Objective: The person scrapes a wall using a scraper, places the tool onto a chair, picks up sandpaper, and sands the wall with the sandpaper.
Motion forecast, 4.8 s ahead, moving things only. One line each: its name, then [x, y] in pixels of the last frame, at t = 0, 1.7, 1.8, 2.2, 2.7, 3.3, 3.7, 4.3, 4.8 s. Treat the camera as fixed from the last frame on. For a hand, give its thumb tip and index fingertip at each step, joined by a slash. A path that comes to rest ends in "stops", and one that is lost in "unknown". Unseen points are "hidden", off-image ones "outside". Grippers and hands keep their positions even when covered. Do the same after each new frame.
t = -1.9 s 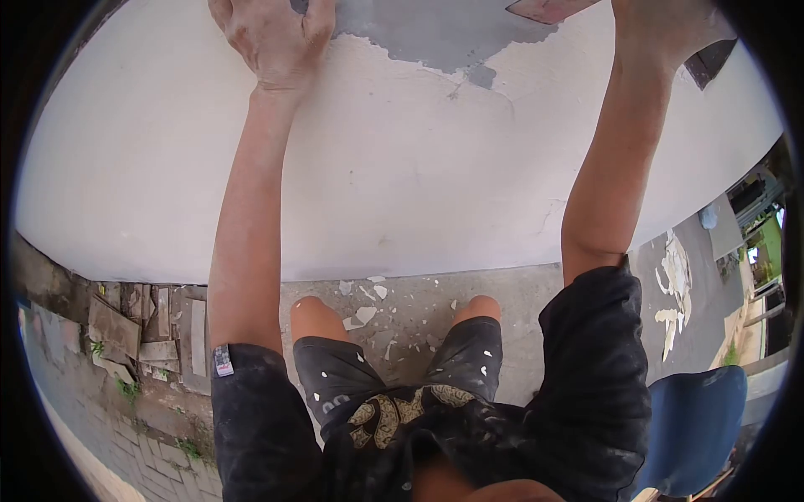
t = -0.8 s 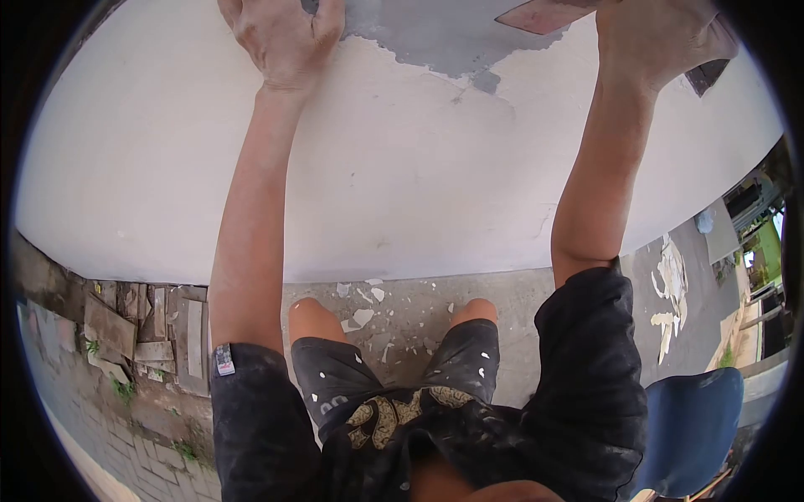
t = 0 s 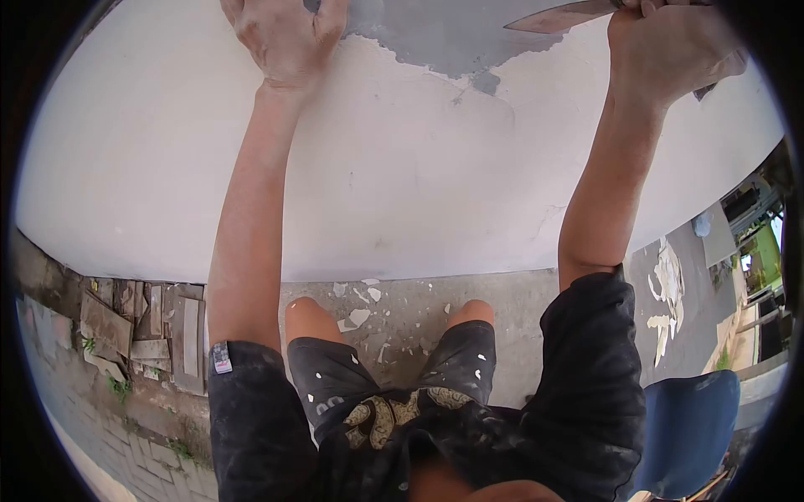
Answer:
pink-bladed scraper with black handle: [572, 15] [428, 60] [434, 79] [438, 81] [442, 82] [446, 84] [446, 118] [480, 96] [476, 92]

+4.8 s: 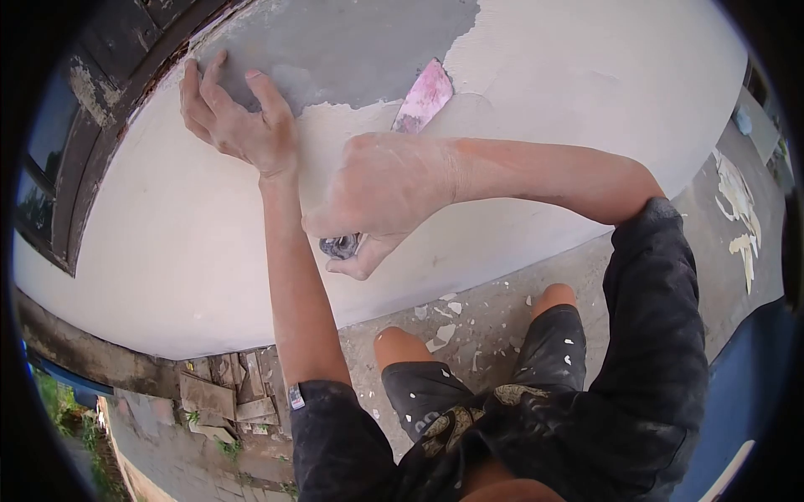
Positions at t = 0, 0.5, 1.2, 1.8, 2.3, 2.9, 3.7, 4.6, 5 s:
pink-bladed scraper with black handle: [418, 108] [403, 117] [404, 104] [466, 66] [440, 69] [456, 234] [478, 214] [446, 67] [452, 109]
right hand: [343, 258]/[350, 218] [332, 260]/[343, 219] [324, 266]/[331, 223] [347, 185]/[366, 148] [336, 230]/[349, 176] [418, 318]/[411, 302] [479, 279]/[487, 224] [448, 128]/[453, 93] [448, 153]/[465, 117]

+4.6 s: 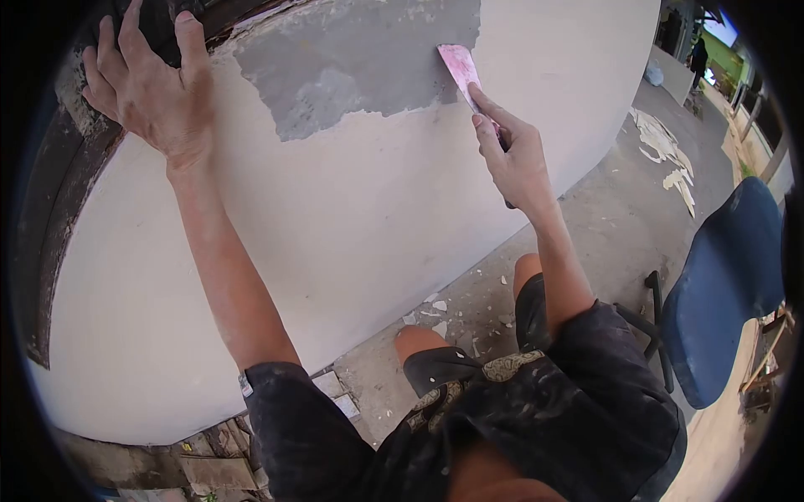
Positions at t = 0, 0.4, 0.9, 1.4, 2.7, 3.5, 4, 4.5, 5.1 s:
pink-bladed scraper with black handle: [466, 79] [467, 112] [450, 126] [449, 129] [450, 130] [562, 240] [589, 264] [552, 240] [484, 200]
left hand: [195, 6]/outside [194, 7]/outside [199, 14]/outside [208, 13]/[138, 2] [209, 21]/[125, 13] [207, 78]/[138, 65] [206, 61]/[146, 50] [149, 76]/[85, 84] [212, 138]/[174, 125]
right hand: [475, 125]/[469, 99] [472, 145]/[473, 118] [450, 165]/[454, 136] [449, 161]/[454, 134] [446, 154]/[452, 129] [560, 233]/[541, 222] [578, 281]/[566, 287] [556, 242]/[547, 235] [489, 224]/[489, 203]

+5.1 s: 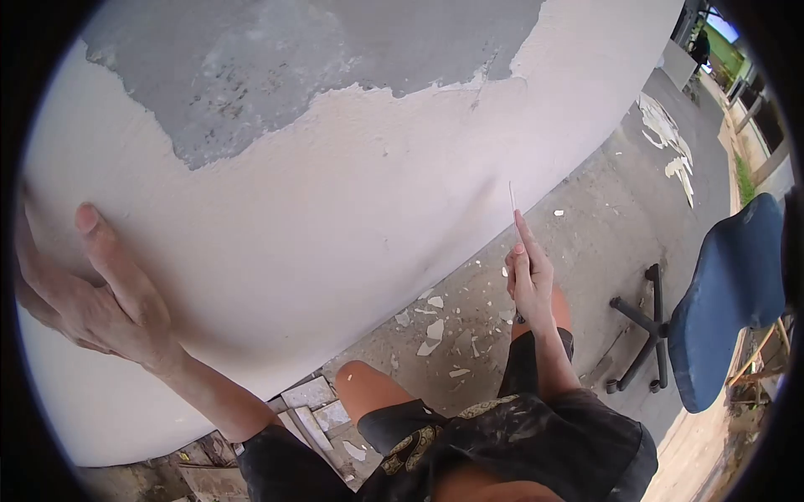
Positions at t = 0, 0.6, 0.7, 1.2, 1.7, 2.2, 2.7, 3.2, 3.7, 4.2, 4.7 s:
pink-bladed scraper with black handle: [514, 211] [439, 253] [433, 255] [439, 247] [437, 253] [453, 226] [451, 237] [460, 214] [493, 123] [532, 128] [508, 126]
right hand: [520, 244]/[518, 213] [436, 287]/[437, 256] [431, 281]/[433, 252] [436, 278]/[437, 248] [435, 278]/[437, 246] [448, 258]/[450, 226] [451, 263]/[451, 231] [460, 238]/[464, 200] [491, 174]/[490, 126] [533, 172]/[535, 118] [506, 172]/[515, 117]

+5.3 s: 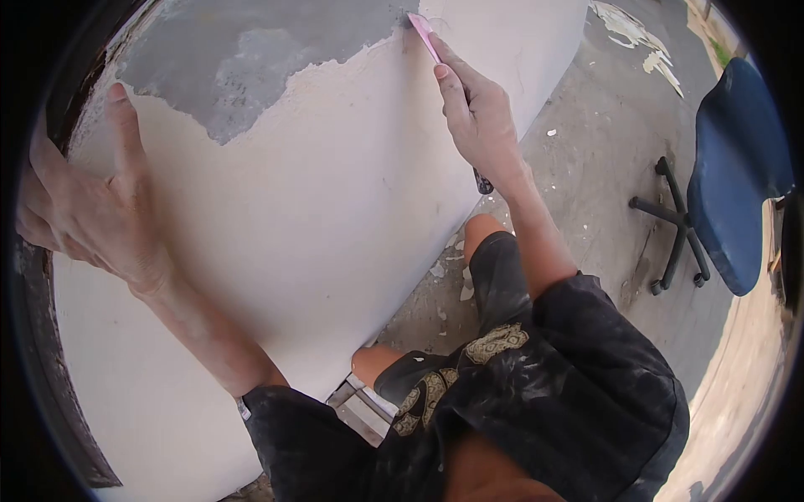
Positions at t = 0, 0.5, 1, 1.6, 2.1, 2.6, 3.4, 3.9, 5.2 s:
pink-bladed scraper with black handle: [428, 44] [421, 41] outside [501, 119] [741, 196] [741, 198] [741, 200] [739, 193] [739, 193]
right hand: [434, 83]/[429, 51] [432, 70]/[429, 41] [450, 29]/[445, 6] [509, 127]/[521, 107] [722, 203]/[731, 193] unknown

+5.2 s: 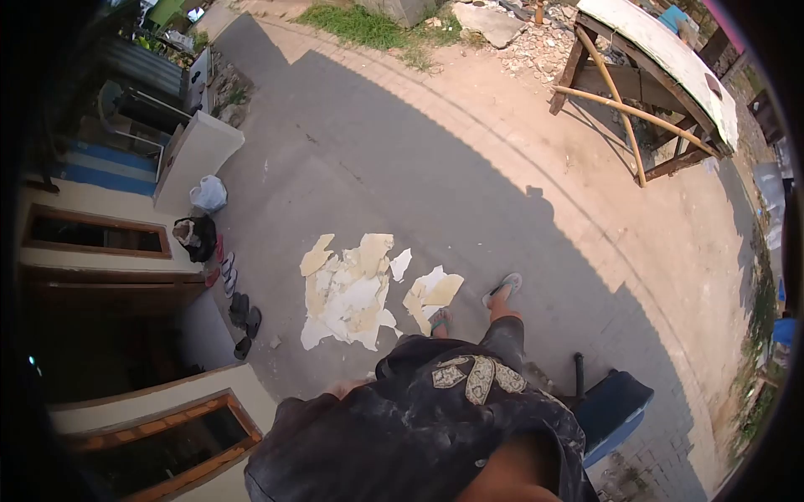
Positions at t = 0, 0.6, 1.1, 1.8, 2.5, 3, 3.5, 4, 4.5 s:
reddish-brown sandpaper sheet: [714, 85] [714, 85] [714, 85] [742, 173] [740, 346] [676, 446] outside outside outside
left hand: [373, 373]/[368, 369] [503, 212]/[497, 209] [566, 76]/[562, 76] [703, 152]/[696, 153] [743, 343]/[733, 346] [718, 389]/[717, 387] [683, 466]/[682, 462] outside outside
right hand: [487, 410]/[478, 405] [654, 231]/[639, 231] [727, 126]/[730, 124] [748, 174]/[746, 184] [747, 341]/[748, 346] [675, 454]/[673, 450] outside outside outside

